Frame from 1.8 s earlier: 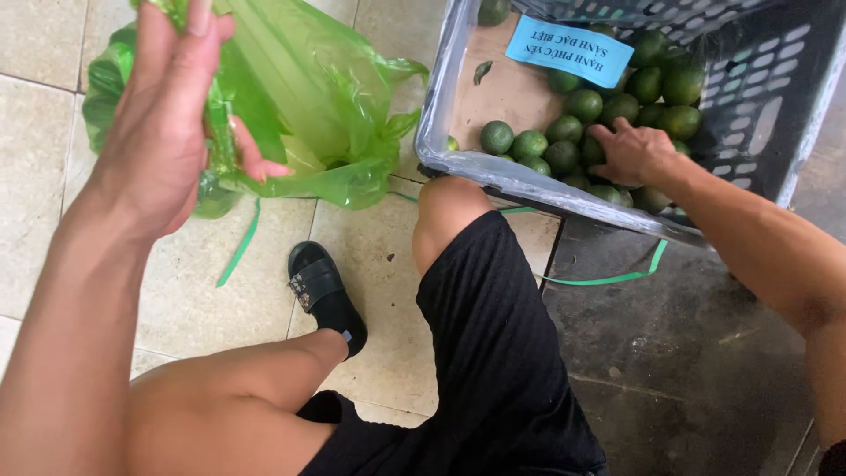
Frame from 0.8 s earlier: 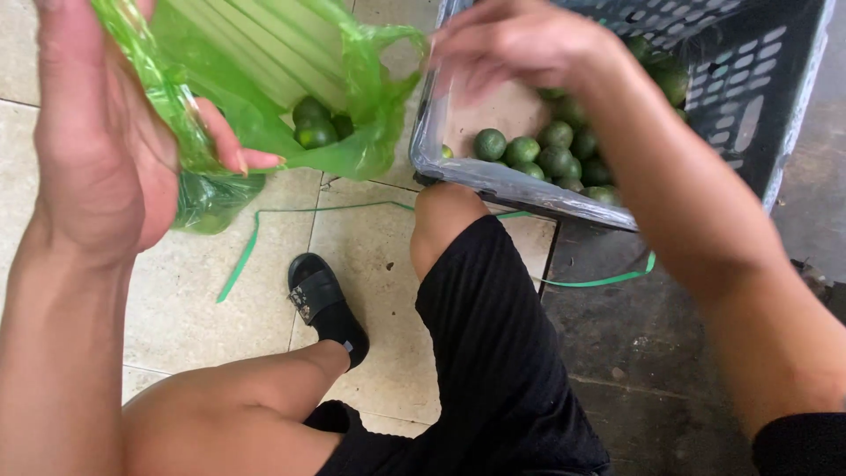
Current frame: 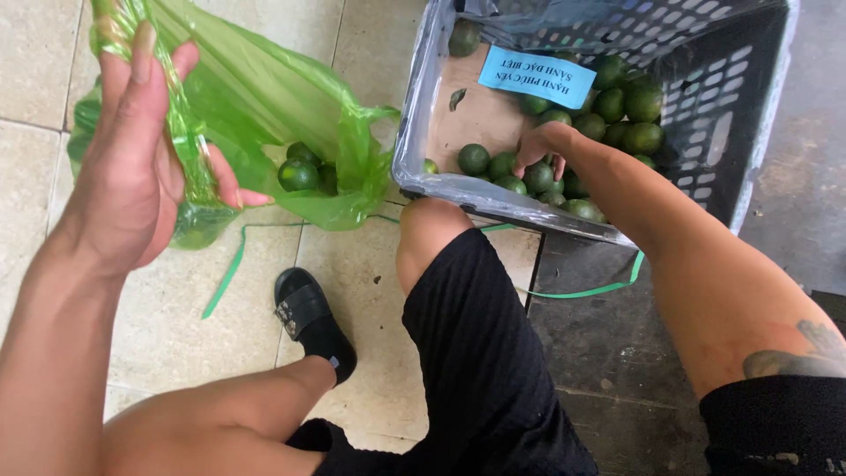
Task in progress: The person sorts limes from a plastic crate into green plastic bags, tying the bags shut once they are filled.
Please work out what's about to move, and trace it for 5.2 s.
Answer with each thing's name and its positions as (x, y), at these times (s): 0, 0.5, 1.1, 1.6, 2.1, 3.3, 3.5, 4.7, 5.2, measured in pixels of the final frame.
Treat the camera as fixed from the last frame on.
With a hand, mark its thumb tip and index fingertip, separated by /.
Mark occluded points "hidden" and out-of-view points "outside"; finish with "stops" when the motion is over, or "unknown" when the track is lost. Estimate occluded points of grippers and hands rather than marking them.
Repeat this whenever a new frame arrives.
open green plastic bag: (271, 126) (270, 150) (239, 130) (259, 131) (247, 127) (253, 132) (259, 133) (245, 146) (262, 142)
handful of limes: (541, 169) (478, 105) (287, 145) hidden hidden hidden hidden hidden hidden
handful of limes: (488, 163) (488, 163) (488, 163) (472, 157) (481, 99) (245, 173) (245, 173) hidden hidden
handful of limes: hidden hidden hidden hidden hidden (611, 168) (609, 159) (214, 181) hidden
left hand: (146, 72)/outside (146, 85)/(140, 11) outside (104, 92)/(114, 26) (98, 86)/(119, 23) (15, 101)/(108, 22) (27, 90)/(121, 10) (27, 127)/(109, 65) (79, 115)/(142, 61)
right hand: (517, 176)/(524, 159) (492, 107)/(453, 63) (329, 110)/(322, 102) (459, 175)/(468, 140) (475, 98)/(480, 68) (565, 117)/(582, 108) (611, 180)/(618, 123) (487, 62)/(492, 64) (547, 166)/(566, 151)

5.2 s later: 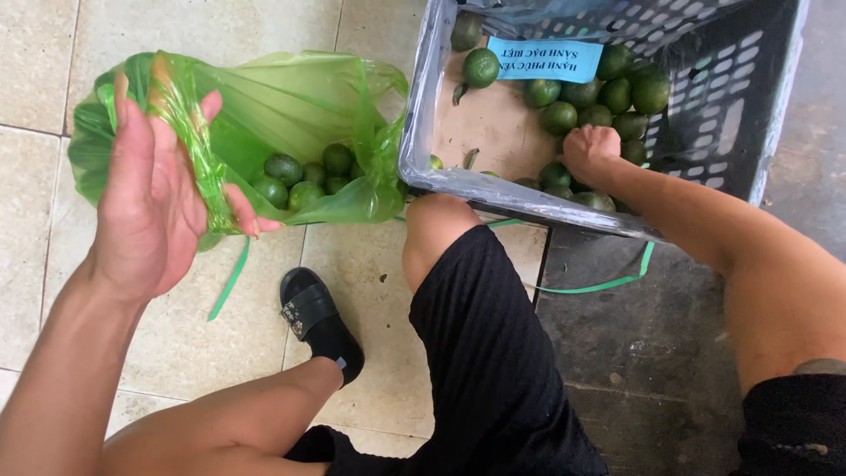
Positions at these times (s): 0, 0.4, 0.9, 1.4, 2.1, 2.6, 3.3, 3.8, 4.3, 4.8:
open green plastic bag: (293, 139) (285, 142) (298, 135) (284, 136) (287, 131) (282, 153) (271, 149) (285, 141) (293, 139) (275, 146)
handful of limes: (582, 151) (579, 139) (272, 158) hidden hidden hidden hidden hidden hidden hidden
handful of limes: hidden hidden (587, 148) (587, 148) (607, 122) (322, 125) (293, 185) stops
handful of limes: hidden hidden (543, 106) (543, 106) (543, 106) (543, 106) (541, 109) (540, 93) (490, 134) (470, 53)
left hand: (124, 113)/(173, 60) (146, 105)/(154, 59) (210, 111)/(207, 57) (133, 105)/(143, 52) (140, 90)/(146, 51) (151, 117)/(172, 75) (141, 132)/(151, 81) (172, 131)/(177, 95) (177, 119)/(181, 88) (171, 121)/(154, 84)
right hand: (561, 160)/(580, 145) (575, 153)/(586, 143) (260, 180)/(266, 158) (518, 66)/(531, 51) (587, 137)/(605, 97) (329, 137)/(315, 56) (521, 81)/(545, 72) (529, 116)/(533, 67) (483, 139)/(492, 96) (463, 69)/(470, 9)

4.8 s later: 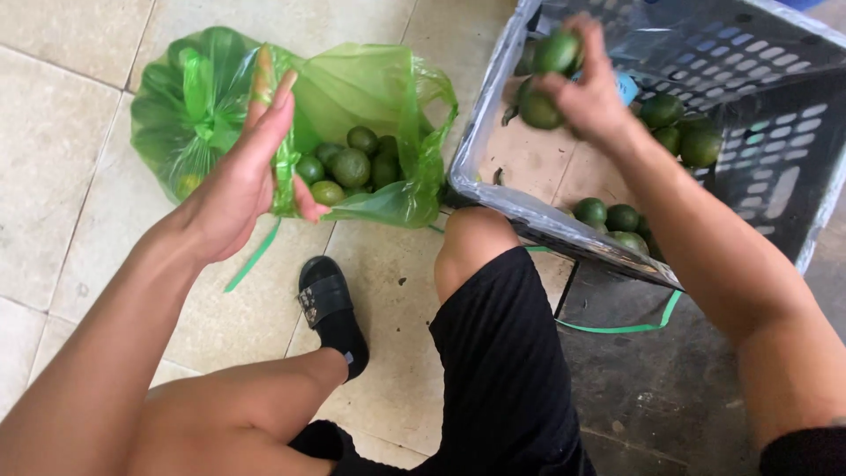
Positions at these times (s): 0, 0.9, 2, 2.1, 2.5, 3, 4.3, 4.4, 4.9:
open green plastic bag: (360, 135) (371, 124) (369, 132) (363, 132) (352, 122) (363, 117) (345, 153) (350, 152) (330, 141)
handful of limes: (547, 79) (341, 145) hidden hidden hidden hidden hidden hidden hidden
handful of limes: (685, 143) (684, 132) (329, 159) (329, 156) (343, 141) hidden hidden hidden hidden
handful of limes: hidden hidden (677, 141) (677, 141) (677, 141) (659, 137) (473, 104) (354, 150) (305, 165)
left hand: (285, 94)/(258, 58) (244, 74)/(267, 39) (239, 68)/(237, 38) (222, 58)/(233, 41) (202, 70)/(227, 46) (222, 85)/(245, 59) (241, 96)/(251, 69) (245, 94)/(257, 66) (205, 92)/(231, 68)
right hand: (531, 94)/(550, 39) (633, 117)/(655, 102) (289, 160)/(325, 131) (290, 160)/(326, 133) (615, 58)/(617, 80) (639, 133)/(681, 123) (461, 108)/(455, 44) (344, 151)/(330, 96) (500, 53)/(491, 41)

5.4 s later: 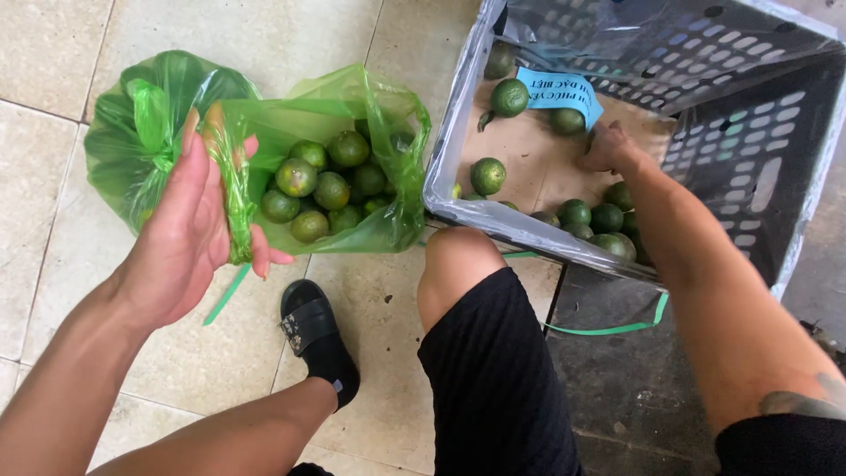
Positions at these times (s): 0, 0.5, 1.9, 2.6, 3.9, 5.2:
open green plastic bag: (328, 165) (327, 164) (315, 179) (294, 163) (260, 179) (335, 179)
handful of limes: (592, 135) (570, 143) (287, 204) (258, 188) hidden hidden
pair of limes with a leaf: (505, 83) (505, 83) (505, 83) (506, 89) (297, 166) hidden
left hand: (180, 138)/(233, 109) (185, 139)/(226, 102) (173, 120)/(199, 94) (166, 155)/(191, 126) (171, 158)/(156, 138) (249, 150)/(255, 155)
right hand: (575, 157)/(596, 132) (548, 142)/(572, 126) (272, 179)/(281, 143) (481, 79)/(525, 29) (282, 147)/(293, 145) (542, 206)/(523, 166)

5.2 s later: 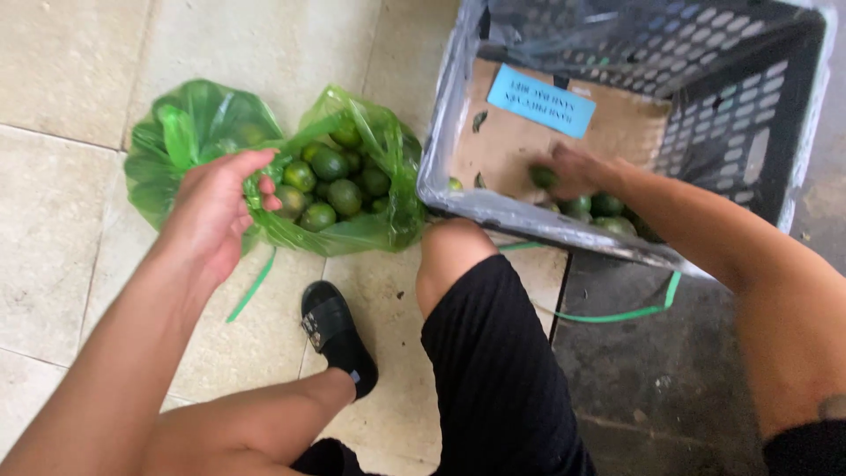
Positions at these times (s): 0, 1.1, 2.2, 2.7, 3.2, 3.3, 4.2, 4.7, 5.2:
open green plastic bag: (341, 175) (325, 174) (332, 161) (320, 163) (329, 162) (333, 162) (322, 180) (323, 179) (318, 175)
handful of limes: (545, 175) (296, 190) (312, 167) hidden hidden hidden hidden hidden hidden
handful of limes: (595, 205) (595, 205) (598, 143) (294, 174) (317, 163) (317, 163) hidden hidden hidden
handful of limes: hidden hidden (641, 219) (641, 219) (641, 219) (642, 224) (575, 109) (291, 183) (302, 175)
handful of limes: hidden hidden hidden hidden hidden hidden (590, 195) (590, 195) (635, 150)
left hand: (266, 152)/(271, 157) (212, 102)/(238, 99) (218, 103)/(209, 86) (176, 89)/(200, 81) (185, 118)/(231, 120) (194, 116)/(233, 118) (192, 120)/(222, 116) (189, 98)/(224, 103) (183, 115)/(233, 116)
right hand: (546, 197)/(525, 160) (287, 199)/(299, 146) (582, 165)/(608, 138) (269, 193)/(309, 187) (604, 182)/(608, 174) (629, 218)/(625, 209) (588, 142)/(556, 90) (285, 192)/(278, 151) (615, 166)/(626, 135)

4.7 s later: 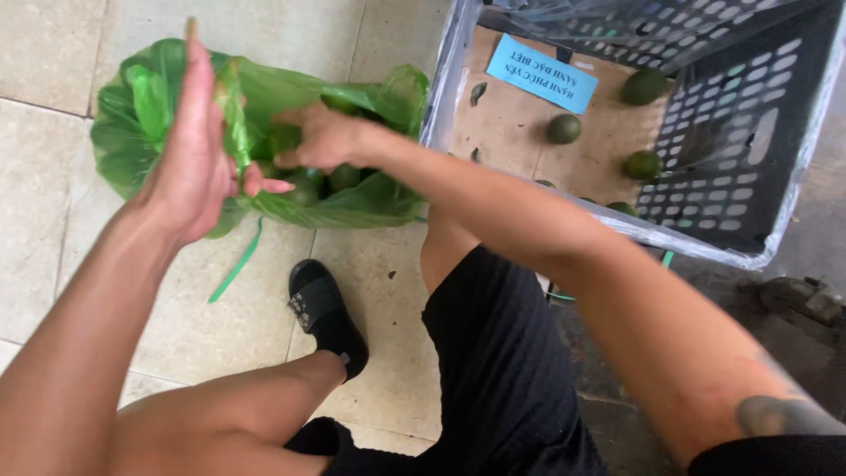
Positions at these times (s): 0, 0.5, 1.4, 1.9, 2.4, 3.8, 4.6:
open green plastic bag: (330, 148) (324, 143) (310, 152) (306, 151) (319, 141) (319, 159) (312, 150)
handful of limes: (642, 165) (638, 127) (463, 14) (293, 127) (310, 130) hidden hidden
handful of limes: hidden (605, 208) (605, 208) (607, 206) (608, 205) (310, 138) (274, 145)
left hand: (186, 47)/(218, 60) (178, 68)/(229, 75) (193, 81)/(212, 70) (131, 59)/(154, 60) (133, 73)/(228, 83) (169, 57)/(200, 66) (155, 53)/(186, 63)
right hand: (284, 163)/(274, 119) (616, 143)/(629, 111) (490, 69)/outside (333, 136)/(293, 107) (579, 219)/(573, 192) (303, 139)/(306, 98) (477, 188)/(462, 165)

